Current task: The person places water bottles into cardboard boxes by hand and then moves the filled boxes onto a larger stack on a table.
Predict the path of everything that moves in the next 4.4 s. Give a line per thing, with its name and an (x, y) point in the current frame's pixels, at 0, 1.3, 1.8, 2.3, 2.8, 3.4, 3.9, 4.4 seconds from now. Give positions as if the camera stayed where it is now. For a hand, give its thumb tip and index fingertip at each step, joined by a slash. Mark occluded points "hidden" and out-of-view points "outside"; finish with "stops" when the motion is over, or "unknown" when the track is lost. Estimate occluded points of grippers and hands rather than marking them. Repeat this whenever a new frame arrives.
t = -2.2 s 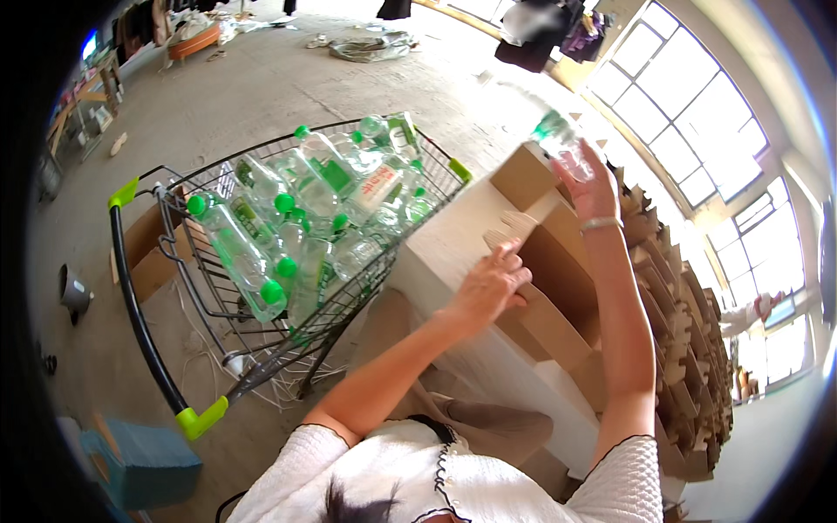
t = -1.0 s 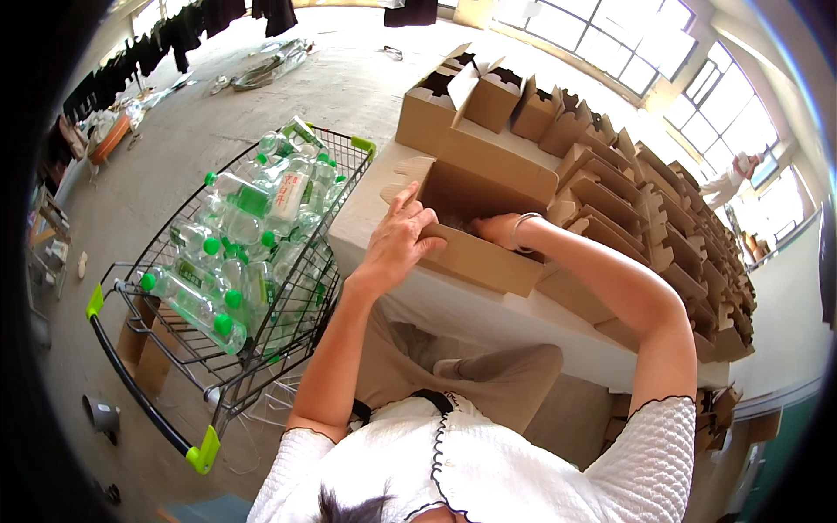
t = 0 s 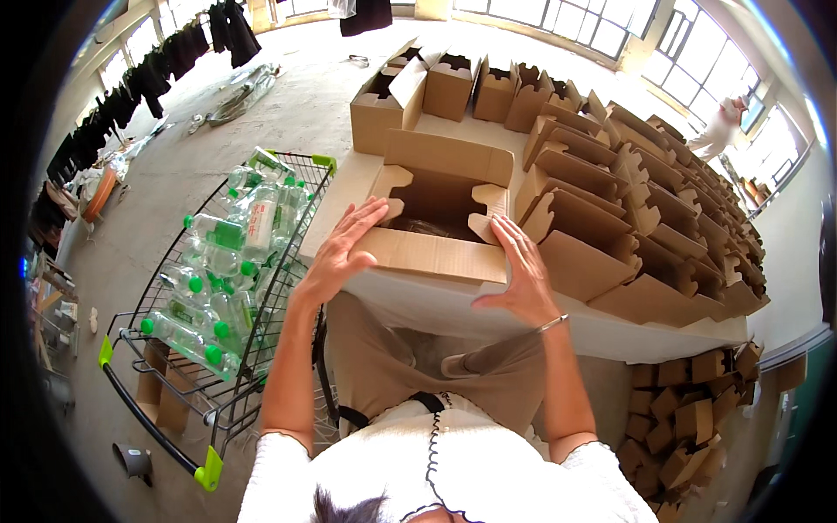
brown cardboard box: (438, 216) (428, 226) (429, 227) (422, 226) (469, 154) (430, 123) (436, 119) (436, 119)
left hand: (382, 251)/(387, 206) (395, 206)/(395, 161) (388, 205)/(382, 181) (471, 301)/(475, 294) (469, 216)/(474, 211) (425, 155)/(430, 158) (446, 176)/(436, 172) (547, 271)/(557, 210)
right hand: (473, 302)/(495, 221) (472, 228)/(476, 176) (466, 256)/(442, 189) (465, 247)/(449, 180) (482, 141)/(508, 126) (418, 108)/(457, 104) (435, 112)/(469, 110) (608, 280)/(616, 238)

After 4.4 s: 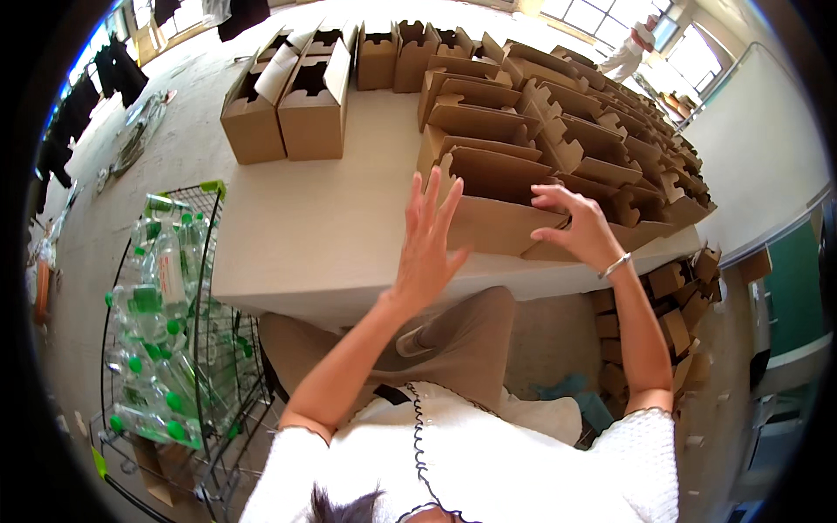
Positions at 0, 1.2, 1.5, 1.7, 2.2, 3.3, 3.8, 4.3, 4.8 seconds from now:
brown cardboard box: (494, 207) (332, 210) (332, 209) (336, 206) (338, 208) (357, 184) (357, 172) (365, 200) (341, 211)
clear bottle with green cap: (139, 299) (139, 299) (139, 299) (139, 299) (139, 299) (139, 299) (143, 297) (110, 249) (323, 230)
left hand: (466, 242)/(459, 177) (290, 243)/(268, 214) (283, 265)/(258, 227) (296, 256)/(253, 216) (311, 253)/(264, 218) (328, 240)/(283, 204) (306, 239)/(274, 207) (330, 248)/(289, 212) (321, 252)/(269, 211)
right hand: (538, 236)/(536, 189) (368, 222)/(354, 208) (364, 224)/(352, 206) (371, 225)/(354, 214) (379, 178)/(382, 164) (167, 313)/(145, 289) (160, 307)/(171, 282) (133, 242)/(140, 255) (364, 250)/(350, 197)

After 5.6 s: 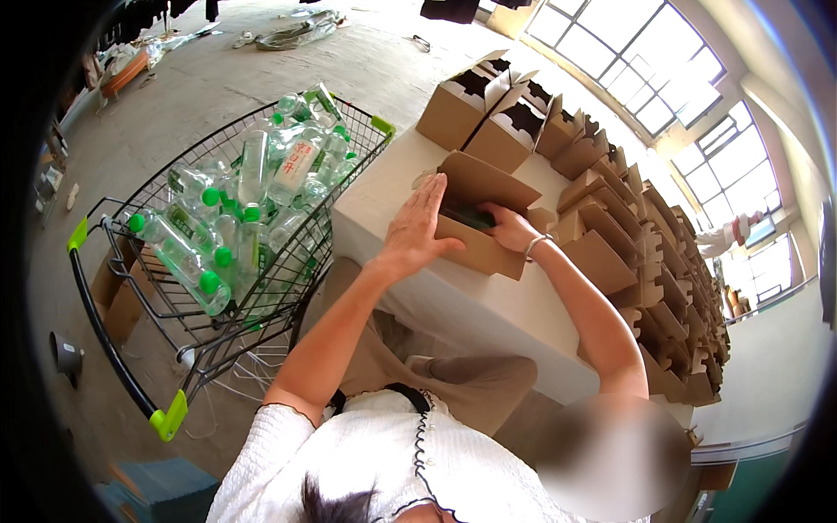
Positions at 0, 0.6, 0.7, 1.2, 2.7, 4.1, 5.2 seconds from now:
brown cardboard box: (479, 216) (487, 219) (490, 220) (493, 223) (497, 219) (485, 228) (492, 229)
clear bottle with green cap: (468, 216) (448, 212) (449, 210) (469, 219) hidden hidden hidden
left hand: (461, 246)/(439, 174) (454, 244)/(434, 173) (456, 242)/(434, 171) (436, 204)/(392, 156) (453, 213)/(448, 202) (452, 206)/(451, 183) (451, 207)/(448, 180)
right hand: (478, 230)/(478, 208) (473, 223)/(469, 220) (476, 224)/(471, 220) (552, 237)/(571, 228) (563, 226)/(545, 216) (506, 226)/(522, 196) (476, 250)/(467, 189)

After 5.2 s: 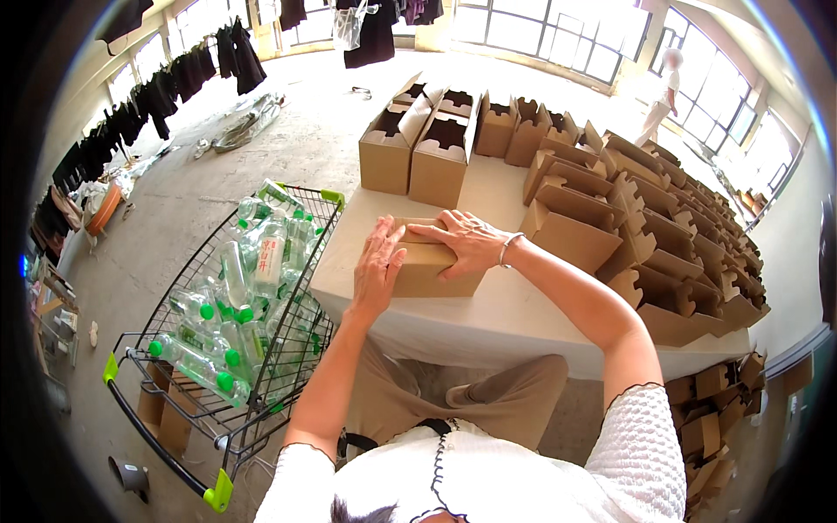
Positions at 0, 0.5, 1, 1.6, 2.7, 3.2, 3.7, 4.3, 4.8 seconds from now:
brown cardboard box: (434, 259) (476, 246) (504, 148) (483, 164) stops
brown cardboard box: (496, 128) (496, 128) (496, 128) (496, 128) (506, 41) (438, 261) (431, 259) stops
left hand: (401, 250)/(394, 226) (431, 279)/(414, 255) (421, 243)/(413, 223) unknown
right hand: (444, 279)/(414, 226) (486, 240)/(501, 211) (508, 135)/(517, 142) (483, 141)/(504, 139) (517, 51)/(521, 59) (496, 286)/(496, 283) (487, 290)/(478, 272) (486, 259)/(487, 278) (461, 253)/(485, 264)

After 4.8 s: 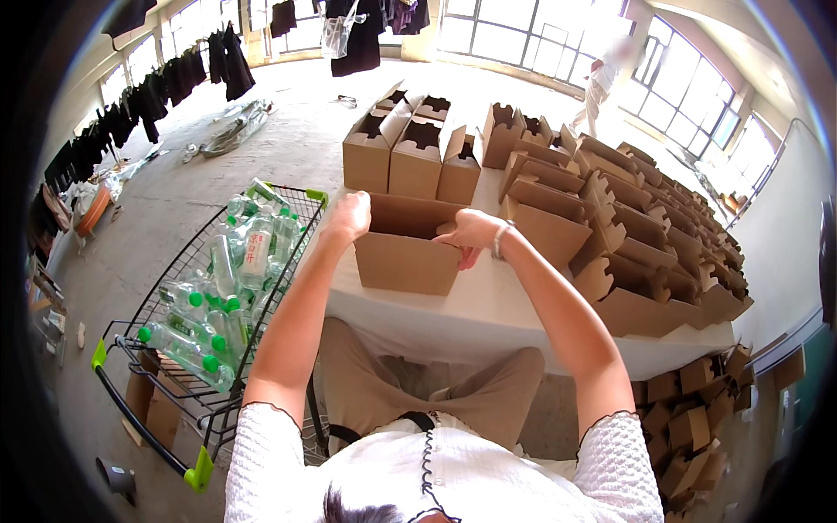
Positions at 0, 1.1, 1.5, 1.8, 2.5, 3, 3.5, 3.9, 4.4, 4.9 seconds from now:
brown cardboard box: (409, 246) (413, 245) (404, 246) (407, 251) (409, 245) (407, 253) (402, 258) (401, 252) (409, 253) (415, 263)
left hand: (358, 208)/(359, 210) (358, 236)/(362, 237) (330, 209)/(342, 188) (335, 207)/(350, 195) (390, 199)/(391, 187) (396, 200)/(392, 207) (376, 217)/(371, 198) (380, 300)/(374, 217) (387, 274)/(388, 202) (402, 262)/(394, 208)
right hand: (435, 244)/(458, 254) (465, 242)/(462, 264) (465, 228)/(479, 216) (430, 267)/(434, 245) (444, 272)/(428, 252) (440, 269)/(420, 251) (429, 295)/(411, 271) (423, 296)/(418, 243) (438, 285)/(439, 217) (317, 249)/(304, 218)

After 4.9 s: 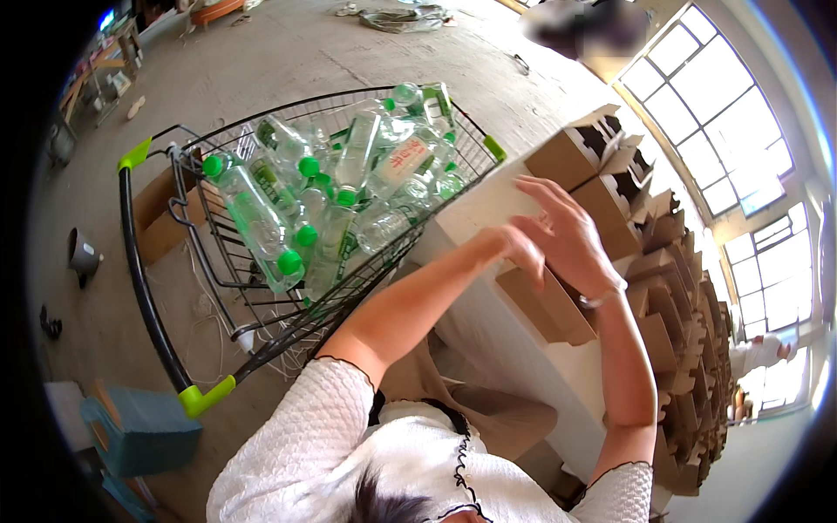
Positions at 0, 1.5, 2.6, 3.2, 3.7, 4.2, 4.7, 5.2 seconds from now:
brown cardboard box: (549, 290) (562, 289) (568, 290) (566, 281) (556, 267) (556, 263) (573, 283) (595, 292)
clear bottle with green cap: (357, 153) (660, 300) (612, 296) (562, 282) (551, 271) (551, 268) hidden hidden
left hand: (543, 283)/(572, 230) (535, 293)/(571, 226) (541, 295)/(568, 217) (537, 296)/(566, 219) (515, 286)/(526, 208) (499, 284)/(507, 249) (504, 291)/(507, 245) (554, 289)/(568, 288)
right hand: (516, 232)/(521, 188) (663, 324)/(670, 297) (611, 327)/(624, 282) (560, 301)/(556, 266) (563, 286)/(564, 280) (575, 332)/(575, 315) (581, 318)/(581, 318) (593, 335)/(593, 337)

